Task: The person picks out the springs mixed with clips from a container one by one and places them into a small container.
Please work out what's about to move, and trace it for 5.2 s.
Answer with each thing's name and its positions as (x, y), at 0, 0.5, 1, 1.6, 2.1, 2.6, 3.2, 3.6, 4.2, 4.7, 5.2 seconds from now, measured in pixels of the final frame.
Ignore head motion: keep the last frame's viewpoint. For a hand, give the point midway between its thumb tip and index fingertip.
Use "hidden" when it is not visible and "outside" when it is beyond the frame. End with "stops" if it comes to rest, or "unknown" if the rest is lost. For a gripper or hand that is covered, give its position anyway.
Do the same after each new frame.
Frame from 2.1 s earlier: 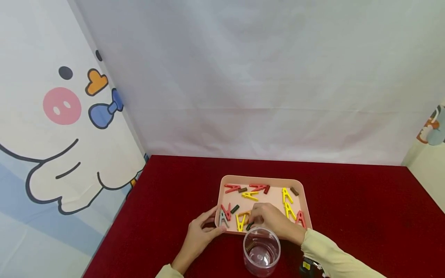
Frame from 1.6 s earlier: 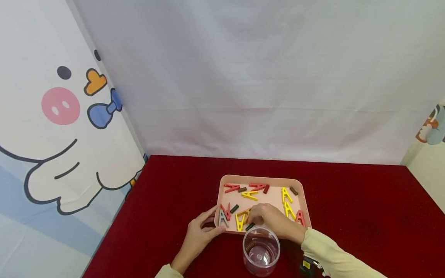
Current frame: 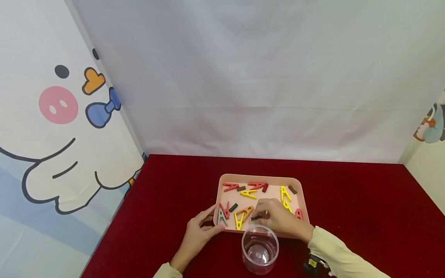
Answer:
dark green spring: (256, 219) (260, 218) (264, 217) (266, 216) (268, 217) (269, 217) (270, 218) (271, 219) (270, 221) (270, 225) (269, 229)
right hand: (249, 215) (254, 214) (258, 213) (260, 214) (261, 214) (263, 214) (264, 215) (265, 215) (264, 218) (264, 222) (263, 226)

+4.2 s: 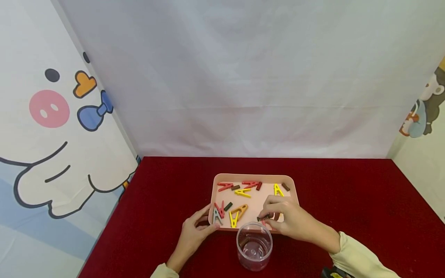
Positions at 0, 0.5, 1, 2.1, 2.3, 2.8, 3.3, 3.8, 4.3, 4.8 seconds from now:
dark green spring: (264, 218) (263, 221) (263, 225) (258, 233) (256, 235) (254, 238) (250, 240) stops
right hand: (257, 215) (257, 219) (257, 222) (254, 230) (253, 232) (250, 234) (250, 230) (249, 223) (247, 215) (244, 210)

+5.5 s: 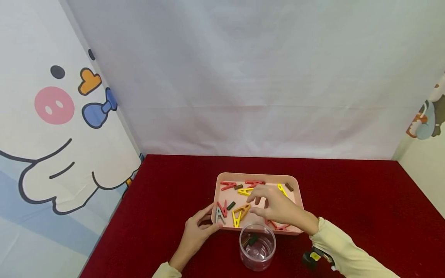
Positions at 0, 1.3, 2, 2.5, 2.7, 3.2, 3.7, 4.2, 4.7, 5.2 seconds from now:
dark green spring: (231, 205) (231, 205) (231, 205) (231, 206) (231, 206) (231, 206) (235, 203) (240, 202) (247, 204) (251, 206)
right hand: (244, 203) (238, 198) (233, 199) (231, 200) (229, 202) (227, 204) (231, 202) (234, 201) (243, 200) (247, 203)

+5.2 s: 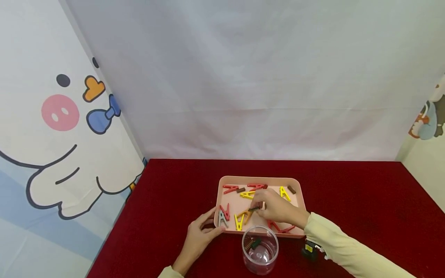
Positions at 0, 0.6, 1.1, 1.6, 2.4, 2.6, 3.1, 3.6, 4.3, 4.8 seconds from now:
dark green spring: (254, 208) (260, 211) (264, 214) (267, 214) (269, 218) (269, 219) (269, 228) (266, 233) (261, 244) (256, 248)
right hand: (249, 206) (255, 208) (259, 211) (262, 211) (264, 215) (264, 216) (263, 224) (261, 231) (256, 241) (253, 243)

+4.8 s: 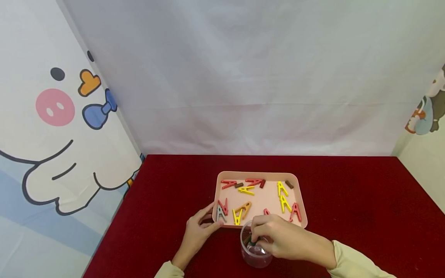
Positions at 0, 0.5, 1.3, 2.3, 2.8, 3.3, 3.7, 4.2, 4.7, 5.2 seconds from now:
right hand: (252, 237) (251, 236) (258, 214) (261, 198) (260, 192) (261, 187) (260, 184) (258, 183) stops

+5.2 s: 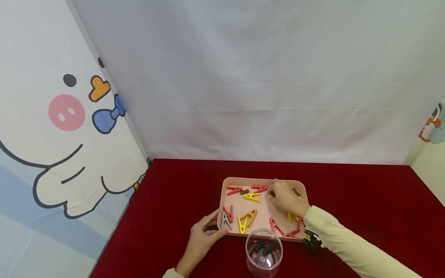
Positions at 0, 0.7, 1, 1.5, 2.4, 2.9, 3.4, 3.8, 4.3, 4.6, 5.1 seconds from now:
dark red spring: (272, 194) (271, 195) (273, 195) (276, 196) (280, 200) (282, 204) (283, 207) (282, 209) (281, 213) (280, 215) (280, 221)
right hand: (262, 191) (263, 193) (267, 194) (269, 194) (273, 198) (275, 202) (275, 204) (275, 206) (274, 210) (272, 212) (272, 217)

